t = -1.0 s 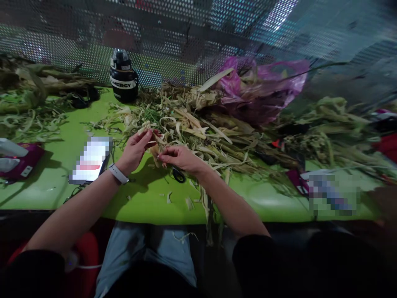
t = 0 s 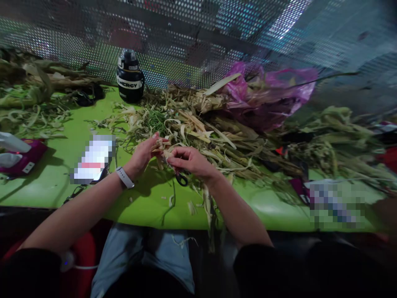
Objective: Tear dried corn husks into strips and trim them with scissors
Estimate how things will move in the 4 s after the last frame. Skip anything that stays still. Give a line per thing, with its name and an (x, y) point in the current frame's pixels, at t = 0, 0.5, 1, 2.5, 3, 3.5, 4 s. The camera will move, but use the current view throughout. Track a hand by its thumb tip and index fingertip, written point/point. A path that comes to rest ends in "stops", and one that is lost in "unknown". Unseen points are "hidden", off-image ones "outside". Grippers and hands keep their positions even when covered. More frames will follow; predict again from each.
small dried husk piece: (164, 151) (159, 173) hidden hidden hidden hidden hidden
large pale green corn husk: hidden hidden hidden hidden (263, 78) (263, 74) outside
left hand: (159, 134)/(167, 142) (151, 127)/(164, 141) (146, 127)/(157, 133) (163, 136)/(163, 138) stops
right hand: (167, 162)/(173, 165) (172, 185)/(174, 186) (192, 135)/(175, 130) (258, 83)/(255, 78) (246, 90)/(245, 87) (259, 71)/(259, 68) outside

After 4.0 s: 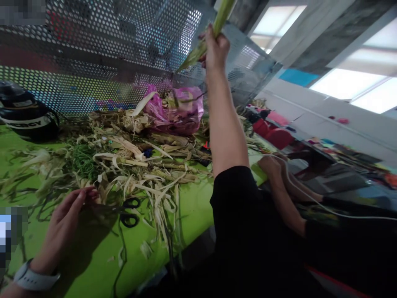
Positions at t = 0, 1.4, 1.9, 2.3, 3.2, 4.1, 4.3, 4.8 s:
large pale green corn husk: (212, 35) (97, 188) (90, 199) (101, 188) (85, 204) (111, 205) stops
left hand: (88, 194)/(93, 189) (51, 196)/(54, 178) (104, 213)/(101, 207) (95, 207)/(91, 201) (93, 205)/(93, 203) (105, 223)/(108, 210) (98, 217)/(100, 199) (112, 221)/(99, 215)
right hand: (209, 29)/(190, 45) (118, 196)/(122, 192) (97, 222)/(104, 217) (103, 211)/(114, 209) (97, 226)/(106, 221) (109, 200)/(116, 195) (106, 202)/(112, 198) (106, 205)/(112, 199)

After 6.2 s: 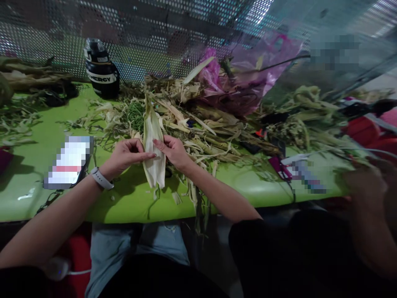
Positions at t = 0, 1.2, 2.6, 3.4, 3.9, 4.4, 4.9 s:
large pale green corn husk: (153, 149) (154, 146) (153, 153) (152, 156) (150, 154) (149, 150) (115, 121)
left hand: (153, 157)/(140, 156) (144, 152)/(144, 145) (152, 157)/(148, 160) (151, 158)/(142, 163) (147, 156)/(141, 162) (146, 153)/(143, 158) (112, 124)/(112, 122)
right hand: (153, 142)/(155, 146) (153, 141)/(156, 145) (153, 158)/(153, 155) (152, 157)/(163, 158) (154, 155)/(155, 155) (155, 152)/(154, 151) (218, 111)/(217, 113)

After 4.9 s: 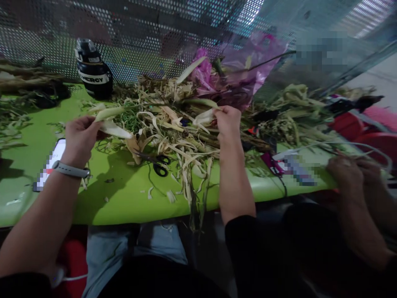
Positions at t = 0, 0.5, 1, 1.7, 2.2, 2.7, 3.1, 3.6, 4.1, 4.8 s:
large pale green corn husk: (107, 122) (68, 111) (132, 143) (143, 149) (145, 156) stops
torn corn husk half: (207, 112) (239, 108) (164, 140) (159, 134) stops
left hand: (103, 125)/(104, 123) (90, 112)/(94, 119) (137, 141)/(133, 148) (143, 150)/(138, 156) (143, 156)/(137, 162) (144, 161)/(139, 166) stops
right hand: (210, 110)/(209, 112) (217, 103)/(221, 112) (161, 142)/(167, 136) (140, 155)/(150, 157) (144, 154)/(149, 155) (146, 160)/(146, 162) (146, 161)/(149, 162) stops

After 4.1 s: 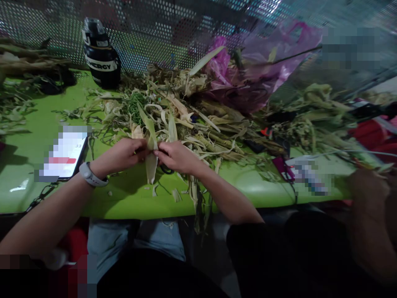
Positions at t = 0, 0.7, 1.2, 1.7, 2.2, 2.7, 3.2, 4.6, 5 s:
large pale green corn husk: (151, 151) (151, 153) (150, 146) (148, 150) (146, 153) (138, 159) (124, 153) (117, 177) (117, 177)
torn corn husk half: (172, 129) (172, 129) (172, 129) (172, 129) (172, 129) (172, 129) (175, 141) (155, 147) (153, 151)
narrow corn husk strip: hidden hidden hidden (234, 112) (152, 155) (149, 160) (138, 134) stops
right hand: (155, 153)/(158, 159) (154, 154)/(155, 159) (154, 150)/(154, 153) (239, 100)/(237, 109) (148, 152)/(156, 155) (145, 151)/(155, 150) (173, 134)/(178, 135) (155, 156)/(161, 157) (154, 156)/(162, 158)

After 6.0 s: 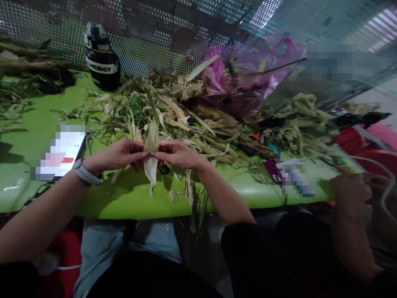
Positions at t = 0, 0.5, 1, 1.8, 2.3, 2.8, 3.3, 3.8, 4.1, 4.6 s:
torn corn husk half: (151, 151) (150, 151) (148, 143) (137, 140) (148, 163) (149, 152) (148, 151) (144, 134) (154, 139) (141, 132)
narrow corn husk strip: hidden hidden hidden (194, 116) (154, 145) (156, 142) (147, 151) (144, 133) (153, 139) (141, 132)
left hand: (153, 158)/(147, 165) (150, 157)/(142, 163) (146, 153)/(142, 159) (139, 138)/(136, 144) (150, 157)/(143, 163) (150, 164)/(153, 159) (153, 161)/(152, 162) (150, 144)/(144, 156) (150, 147)/(150, 143) (141, 134)/(140, 140)
right hand: (152, 156)/(155, 160) (153, 156)/(158, 160) (154, 151)/(154, 155) (184, 128)/(188, 134) (147, 166)/(151, 163) (147, 154)/(150, 151) (149, 146)/(152, 146) (154, 141)/(158, 143) (153, 146)/(155, 147) (164, 164)/(166, 158)

